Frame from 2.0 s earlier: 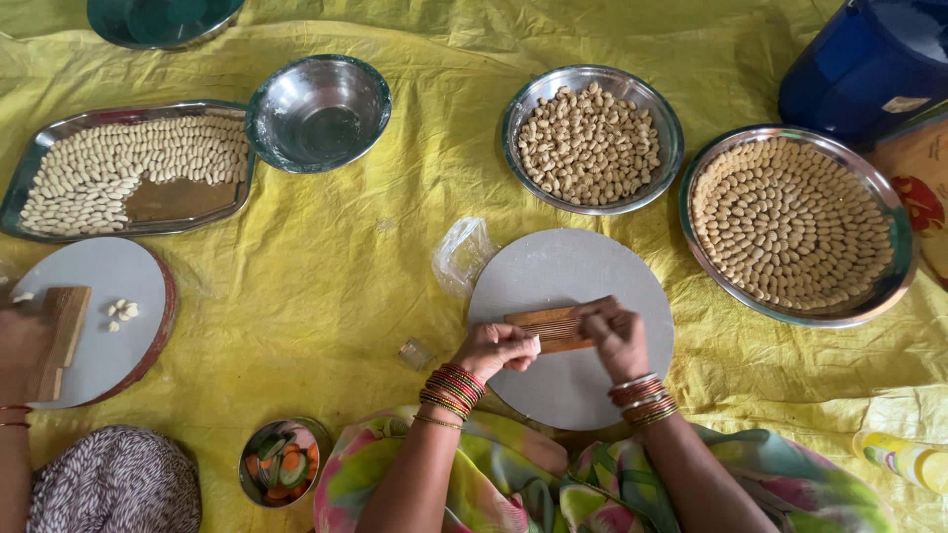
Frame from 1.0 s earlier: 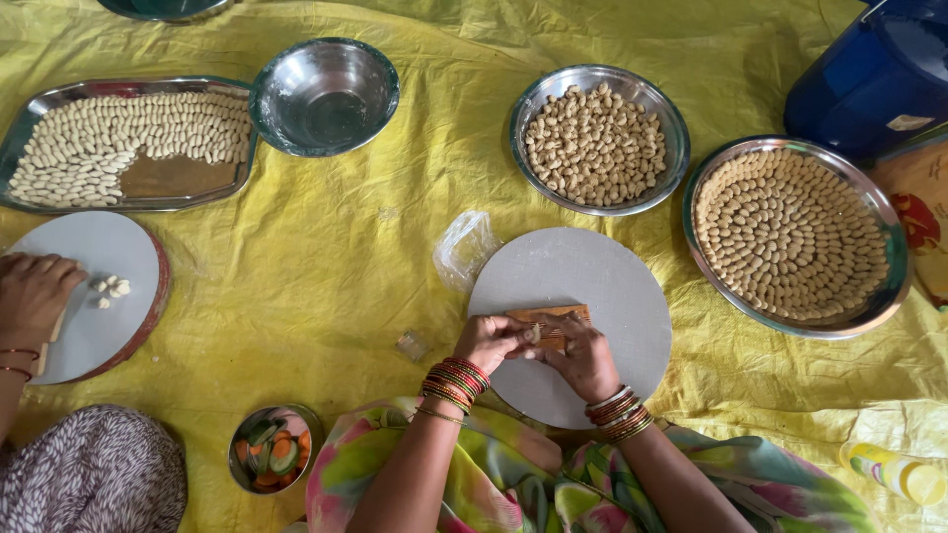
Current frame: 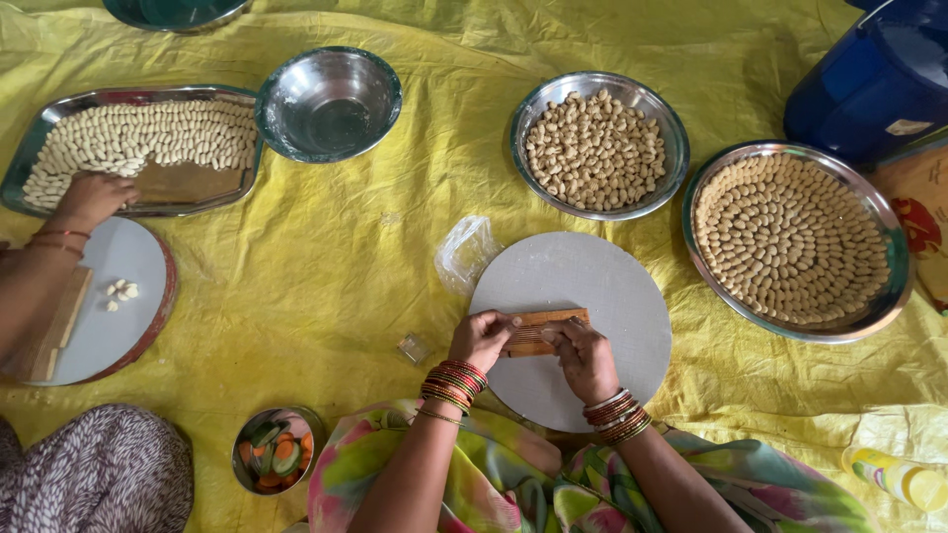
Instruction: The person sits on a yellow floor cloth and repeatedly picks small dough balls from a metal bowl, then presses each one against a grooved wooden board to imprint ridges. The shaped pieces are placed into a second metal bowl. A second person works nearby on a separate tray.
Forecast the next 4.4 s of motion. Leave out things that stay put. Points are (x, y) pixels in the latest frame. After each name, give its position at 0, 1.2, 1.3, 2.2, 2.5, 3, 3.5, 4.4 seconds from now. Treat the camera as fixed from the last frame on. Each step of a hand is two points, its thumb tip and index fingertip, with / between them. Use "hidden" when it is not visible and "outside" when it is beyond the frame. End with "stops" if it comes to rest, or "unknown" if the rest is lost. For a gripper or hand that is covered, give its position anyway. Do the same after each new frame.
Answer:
pale dough lump: (514, 321) hidden hidden hidden (568, 520) outside (596, 505) (548, 330)
left hand: (520, 323)/(516, 328) (525, 393)/(507, 381) (520, 396)/(504, 385) (496, 417)/(486, 411) (588, 525)/(571, 502) outside (576, 485)/(606, 490) (551, 327)/(543, 336)
right hand: (551, 338)/(547, 330) (563, 313)/(565, 330) (548, 324)/(553, 345) (523, 382)/(546, 379) (566, 353)/(580, 356) (582, 354)/(579, 343) (572, 329)/(570, 327) (564, 345)/(563, 329)

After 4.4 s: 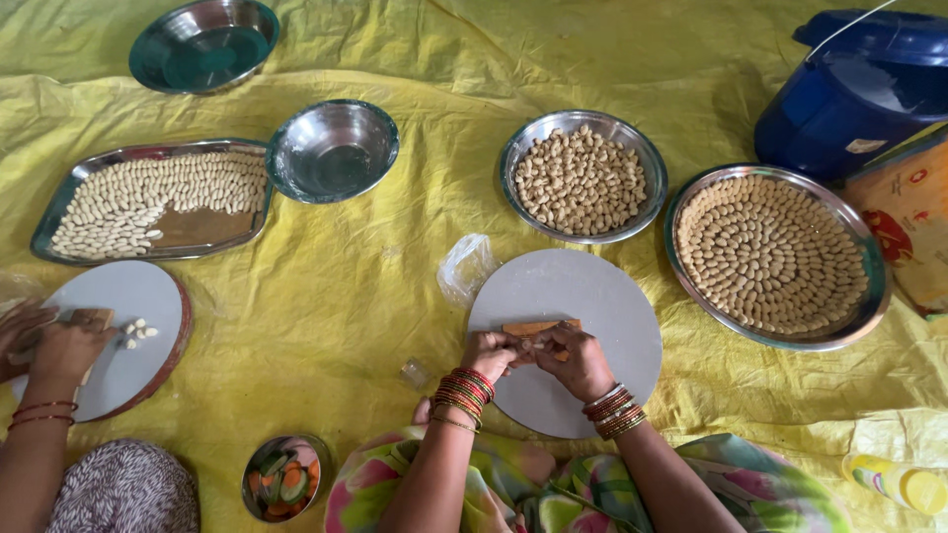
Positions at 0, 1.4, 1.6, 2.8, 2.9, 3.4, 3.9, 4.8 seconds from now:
left hand: (529, 343)/(524, 352) (483, 346)/(458, 345) (481, 346)/(460, 347) (515, 343)/(500, 350) (514, 344)/(499, 351) (514, 342)/(495, 346) stops
right hand: (536, 356)/(535, 341) (575, 332)/(570, 331) (580, 330)/(571, 330) (578, 339)/(577, 337) (570, 341)/(568, 335) (540, 351)/(538, 344) (541, 348)/(543, 340) (554, 341)/(556, 335)

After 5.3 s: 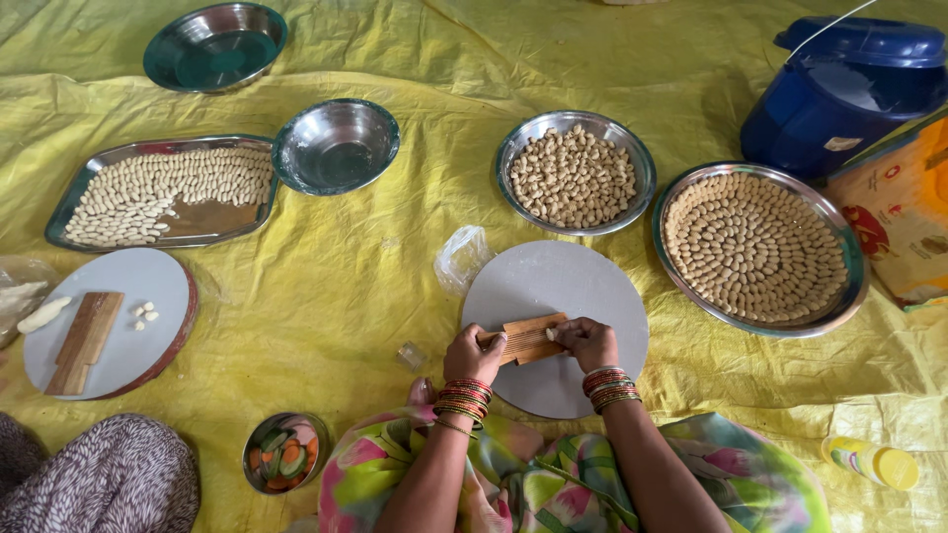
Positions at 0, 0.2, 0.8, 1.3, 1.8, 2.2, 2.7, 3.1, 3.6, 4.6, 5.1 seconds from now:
small dough piece: (552, 335) (554, 333) (552, 338) (560, 289) hidden hidden hidden hidden hidden hidden hidden
small dough piece: hidden hidden hidden hidden hidden hidden hidden (599, 302) (597, 301) (562, 319) (565, 315)
left hand: (504, 335)/(487, 339) (503, 336)/(485, 341) (494, 348)/(463, 332) (511, 344)/(514, 327) (516, 334)/(527, 318) (521, 340)/(531, 347) (526, 335)/(529, 342) (536, 336)/(536, 336) (499, 324)/(512, 331) (490, 351)/(473, 363) (503, 319)/(487, 338)
right hand: (558, 333)/(559, 330) (560, 332)/(560, 331) (549, 336)/(559, 329) (584, 304)/(577, 285) (522, 359)/(517, 332) (532, 356)/(524, 340) (530, 346)/(537, 333) (597, 308)/(598, 297) (607, 303)/(603, 302) (561, 315)/(556, 320) (566, 310)/(555, 313)

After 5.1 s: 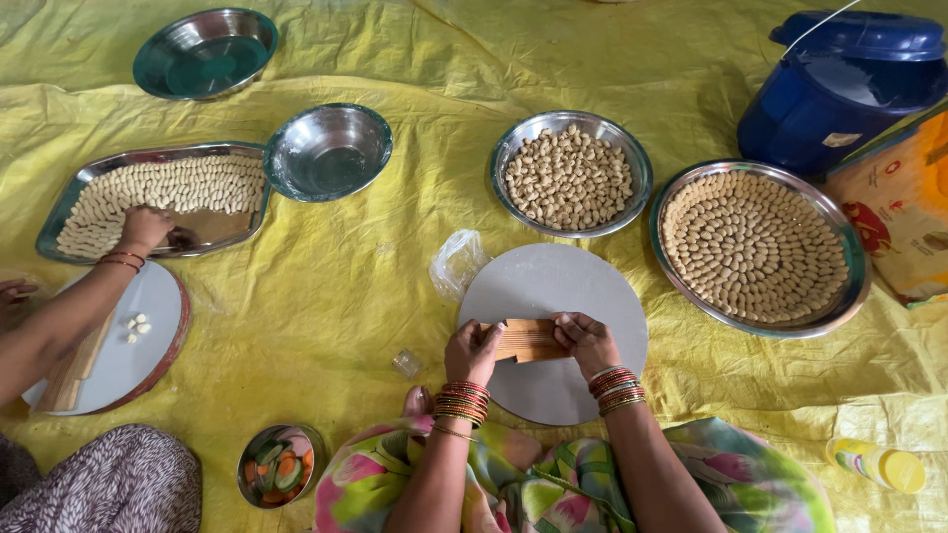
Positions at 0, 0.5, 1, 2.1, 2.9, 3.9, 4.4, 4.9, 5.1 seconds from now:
small dough piece: (563, 318) (553, 327) (543, 336) (569, 332) hidden hidden hidden hidden hidden
left hand: (500, 325)/(484, 344) (504, 324)/(489, 341) (502, 325)/(485, 344) (492, 336)/(473, 352) (489, 354)/(489, 347) (516, 340)/(524, 341) (514, 344)/(519, 350) (516, 342)/(520, 345) (516, 345)/(519, 336)
right hand: (564, 314)/(553, 317) (538, 337)/(536, 331) (547, 336)/(547, 331) (575, 327)/(570, 330) (548, 336)/(531, 341) (519, 358)/(518, 345) (519, 352)/(524, 342) (557, 327)/(563, 313) (567, 319)/(564, 312)

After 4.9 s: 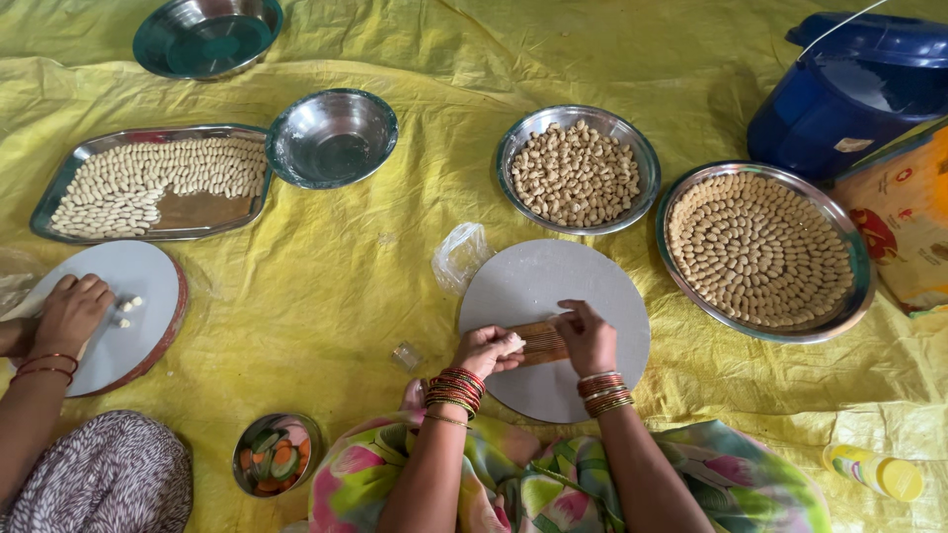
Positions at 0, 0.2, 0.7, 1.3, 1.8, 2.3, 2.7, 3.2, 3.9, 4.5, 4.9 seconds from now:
pale dough lump: (510, 345) (509, 341) (498, 333) (486, 334) (476, 335) hidden hidden hidden hidden hidden hidden
small dough piece: hidden hidden hidden (580, 305) (574, 307) (569, 309) (565, 311) (545, 325) (536, 334) (548, 330) (555, 330)
left hand: (514, 336)/(518, 339) (514, 339)/(518, 330) (510, 331)/(505, 329) (496, 316)/(508, 312) (479, 332)/(465, 325) (480, 345)/(460, 356) (499, 317)/(483, 336) (501, 317)/(490, 331) stops
right hand: (557, 323)/(563, 309) (567, 315)/(564, 308) (558, 317)/(562, 311) (579, 304)/(568, 308) (566, 312)/(558, 313) (552, 325)/(550, 320) (565, 307)/(558, 317) (550, 323)/(543, 321) (537, 333)/(539, 327) (552, 332)/(551, 325) (562, 331)/(560, 324)

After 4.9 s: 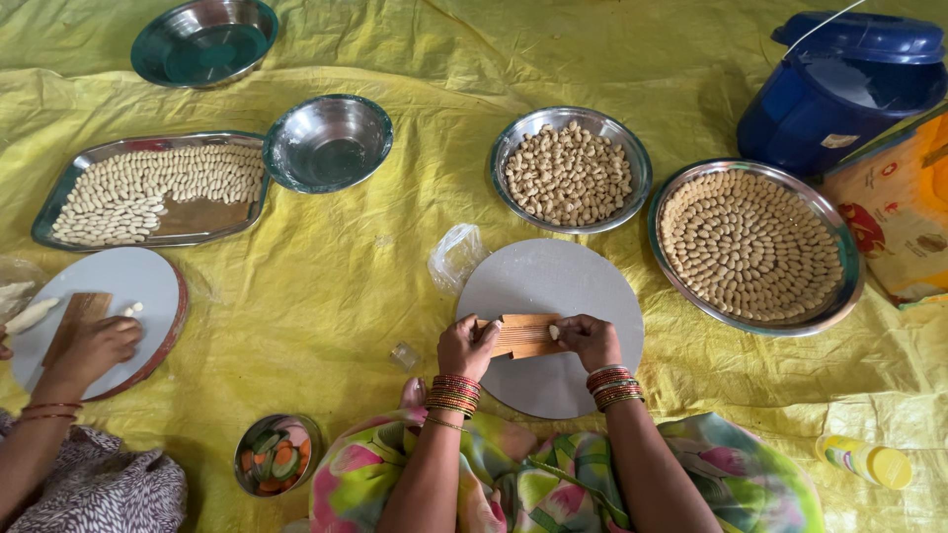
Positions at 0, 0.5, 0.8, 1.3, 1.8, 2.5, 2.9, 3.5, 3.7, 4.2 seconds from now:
left hand: (497, 322)/(488, 333) (492, 326)/(470, 345) (496, 344)/(461, 345) (483, 339)/(479, 335) (526, 341)/(530, 332) (540, 387)/(549, 383) (537, 381)/(543, 374) (539, 372)/(543, 374) (538, 370)/(540, 372) (514, 366)/(516, 347)
right hand: (561, 332)/(559, 325) (565, 329)/(574, 328) (571, 328)/(572, 320) (581, 318)/(575, 296) (525, 374)/(521, 356) (546, 407)/(536, 394) (549, 386)/(540, 376) (550, 376)/(547, 362) (554, 372)/(551, 361) (603, 331)/(604, 321)

